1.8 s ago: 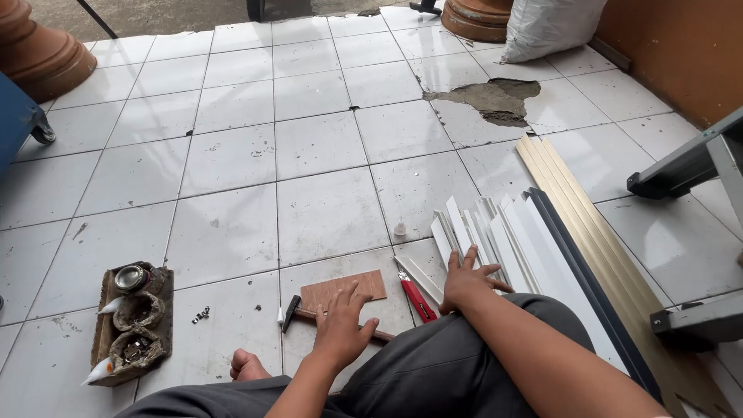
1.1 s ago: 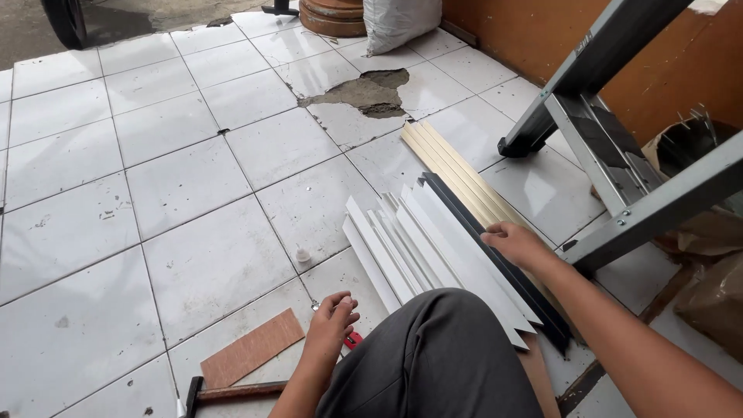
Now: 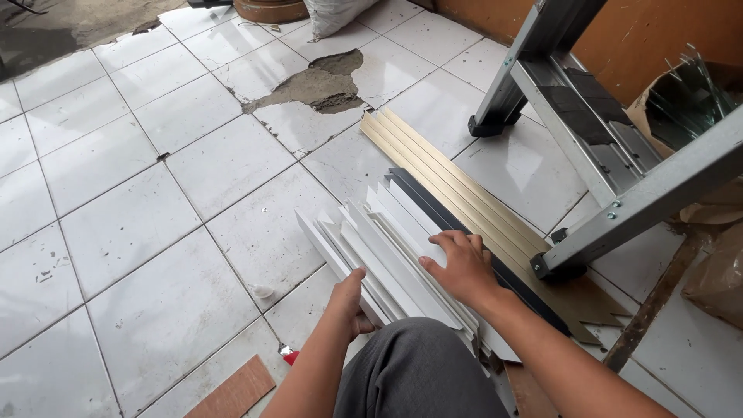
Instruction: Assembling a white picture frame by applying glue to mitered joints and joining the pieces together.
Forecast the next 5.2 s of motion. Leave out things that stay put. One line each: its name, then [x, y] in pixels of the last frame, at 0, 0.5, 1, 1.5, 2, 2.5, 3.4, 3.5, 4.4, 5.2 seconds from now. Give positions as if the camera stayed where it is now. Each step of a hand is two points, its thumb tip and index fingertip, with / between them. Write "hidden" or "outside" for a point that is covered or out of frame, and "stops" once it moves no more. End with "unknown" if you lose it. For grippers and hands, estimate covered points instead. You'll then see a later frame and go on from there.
short white mitered frame strip: [338, 267] [332, 277] [333, 272] [269, 229] [166, 368] [149, 378] [180, 349] [203, 341] [169, 379] [163, 377]
short white mitered frame strip: hidden hidden hidden hidden [340, 279] [326, 257] [296, 291] [261, 335] [168, 369] [167, 365]
pile of white frame strips: [406, 267] [400, 266] [388, 279] [383, 276] [361, 288] [349, 319] [349, 319] [349, 319] [392, 273] [409, 268]
left hand: [366, 263]/[348, 285] [346, 295]/[342, 296] [362, 313]/[334, 312] [277, 300]/[274, 276] outside outside/[148, 410] outside/[169, 392] outside/[186, 386] [202, 406]/[188, 398] [199, 405]/[184, 399]
right hand: [423, 258]/[431, 242] [431, 259]/[438, 233] [369, 234]/[373, 222] [313, 282]/[314, 275] [374, 249]/[372, 235] [333, 286]/[336, 271] [270, 258]/[296, 279] [228, 299]/[257, 318] [417, 316]/[427, 273] [459, 275]/[463, 266]

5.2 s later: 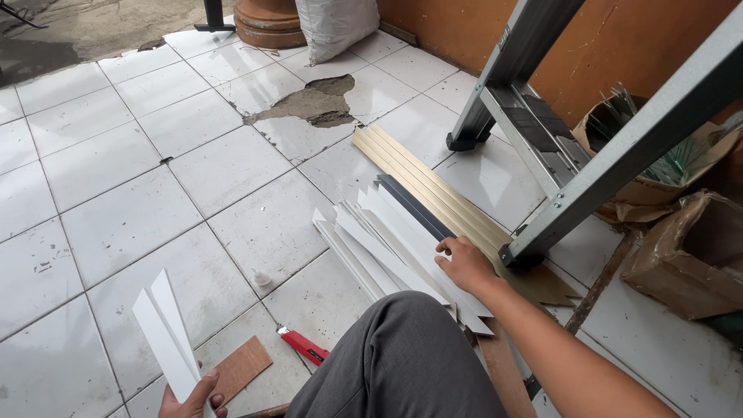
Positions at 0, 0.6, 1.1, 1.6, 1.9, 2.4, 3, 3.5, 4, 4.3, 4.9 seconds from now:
short white mitered frame strip: [169, 358] [172, 366] [183, 358] [177, 363] [168, 363] [196, 370] [111, 404] [145, 385] [157, 373] [122, 382] hidden
short white mitered frame strip: [182, 337] [185, 344] [195, 333] [185, 341] [182, 341] [209, 355] [117, 382] [151, 365] hidden hidden hidden
long white mitered frame strip: hidden hidden [430, 257] [449, 262] [456, 248] [218, 278] [172, 377] [192, 377] [186, 383] [170, 388] [118, 328]
long white mitered frame strip: hidden hidden hidden hidden [425, 243] [173, 267] [146, 370] [153, 351] [146, 346] [111, 363] [91, 252]
left hand: [211, 371]/[195, 369] [215, 375]/[197, 373] [225, 368]/[206, 368] [211, 362]/[198, 364] [205, 367]/[204, 376] [215, 398]/[214, 391] [140, 391]/[146, 390] [170, 390]/[176, 385] [164, 384]/[191, 384] [164, 374]/[179, 388] [150, 380]/[134, 370]
right hand: [440, 258]/[443, 253] [442, 263]/[447, 261] [463, 323]/[464, 275] [462, 301]/[472, 289] [458, 253]/[453, 256] [228, 298]/[217, 296] [177, 410]/[175, 398] [174, 382]/[184, 395] outside/[188, 376] outside/[178, 377] [117, 417]/[137, 361]

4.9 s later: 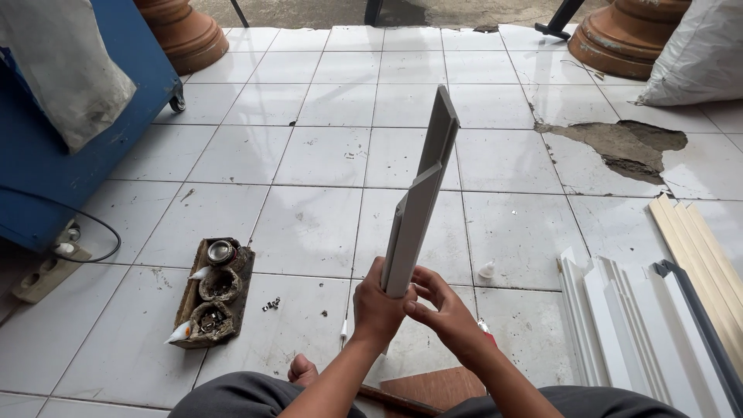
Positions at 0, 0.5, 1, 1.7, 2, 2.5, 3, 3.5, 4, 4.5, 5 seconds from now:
long white mitered frame strip: [409, 238] [494, 281] [392, 305] [422, 303] [422, 305] [417, 326] [412, 349] [408, 353] [415, 355] [420, 344] [410, 302]
long white mitered frame strip: [427, 174] [511, 263] hidden hidden hidden hidden hidden hidden hidden [400, 357] [400, 357]
red utility knife: [488, 337] [488, 337] [488, 337] [488, 337] [488, 337] [514, 352] [543, 370] [520, 376] stops
left hand: [406, 290]/[401, 274] [405, 323]/[418, 298] [341, 323]/[358, 310] [369, 309]/[384, 290] [372, 309]/[388, 286] [376, 343]/[388, 303] [371, 364]/[385, 324] [388, 376]/[394, 330] [386, 376]/[391, 333] [383, 370]/[387, 334] [368, 304]/[383, 284]
right hand: [404, 306]/[407, 270] [518, 245]/[532, 237] [494, 260]/[503, 252] [484, 315]/[472, 289] [477, 322]/[464, 289] [466, 341]/[452, 305] [465, 367]/[444, 326] [512, 364]/[495, 334] [522, 371]/[502, 347] [525, 327]/[509, 320] [506, 315]/[500, 304]

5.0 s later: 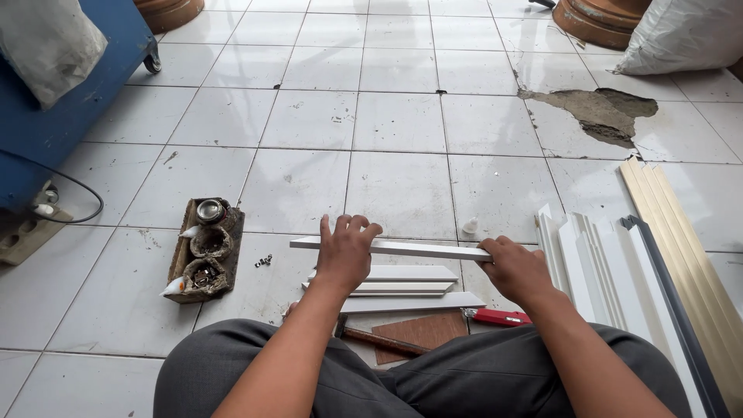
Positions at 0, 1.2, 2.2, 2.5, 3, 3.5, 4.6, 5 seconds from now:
long white mitered frame strip: [401, 248] [359, 224] [347, 209] [348, 207] [350, 215] stops
long white mitered frame strip: [395, 303] [395, 303] [395, 303] [395, 303] [395, 303] [372, 296] [516, 216] [517, 228]
left hand: [361, 251]/[375, 232] [396, 273]/[390, 259] [403, 253]/[410, 239] [404, 274]/[402, 257] [393, 305]/[400, 270] [382, 304]/[392, 285] [529, 249]/[502, 243] [439, 246]/[432, 236]
right hand: [489, 259]/[483, 251] [430, 248]/[419, 236] [425, 262]/[416, 246] [425, 267]/[423, 256] [439, 245]/[444, 228] [521, 208]/[522, 204] [512, 256]/[523, 251] [520, 254]/[541, 228]

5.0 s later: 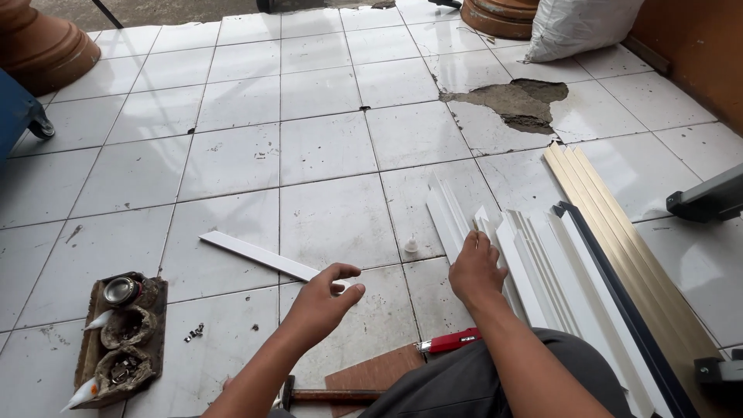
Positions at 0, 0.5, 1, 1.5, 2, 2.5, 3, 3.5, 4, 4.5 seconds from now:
long white mitered frame strip: [279, 262] [265, 258] [269, 249] stops
left hand: [360, 289]/[357, 275] [326, 300]/[327, 294] [325, 284]/[331, 267] [335, 283]/[334, 273] [343, 283]/[329, 277] [337, 280]/[329, 279] [338, 279]/[329, 278] [332, 280]/[329, 279] stops
right hand: [459, 265]/[475, 234] [350, 303]/[353, 273] [336, 277]/[333, 264] [346, 263]/[332, 261] [347, 262]/[331, 260] [345, 261]/[328, 261] stops

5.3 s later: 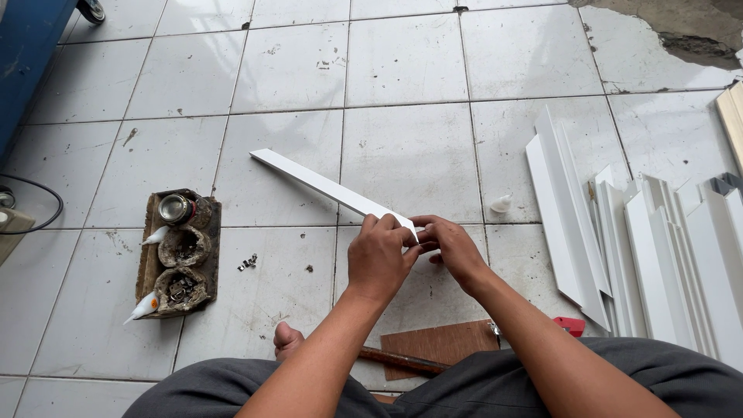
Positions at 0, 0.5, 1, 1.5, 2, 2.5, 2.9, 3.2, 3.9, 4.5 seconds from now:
long white mitered frame strip: [334, 192] [333, 192] [333, 192] [332, 193] [333, 193] [341, 201] [338, 205] [331, 211] stops
long white mitered frame strip: [565, 230] [565, 230] [565, 230] [565, 230] [565, 230] [565, 230] [565, 230] [565, 230] [557, 214] [442, 196]
left hand: [413, 245]/[408, 247] [409, 244]/[408, 244] [402, 241]/[403, 238] [396, 236]/[392, 228] [383, 233]/[379, 225] [374, 229]/[370, 218] [370, 224]/[368, 217] [374, 222]/[374, 215] [388, 227]/[390, 227] [441, 219]/[445, 219]
right hand: [429, 230]/[407, 222] [425, 234]/[406, 224] [420, 237]/[407, 223] [414, 243]/[413, 214] [414, 247]/[413, 216] [422, 260]/[423, 237] [422, 266]/[431, 268] [532, 197]/[526, 222] [536, 254]/[559, 243] [461, 217]/[457, 216]

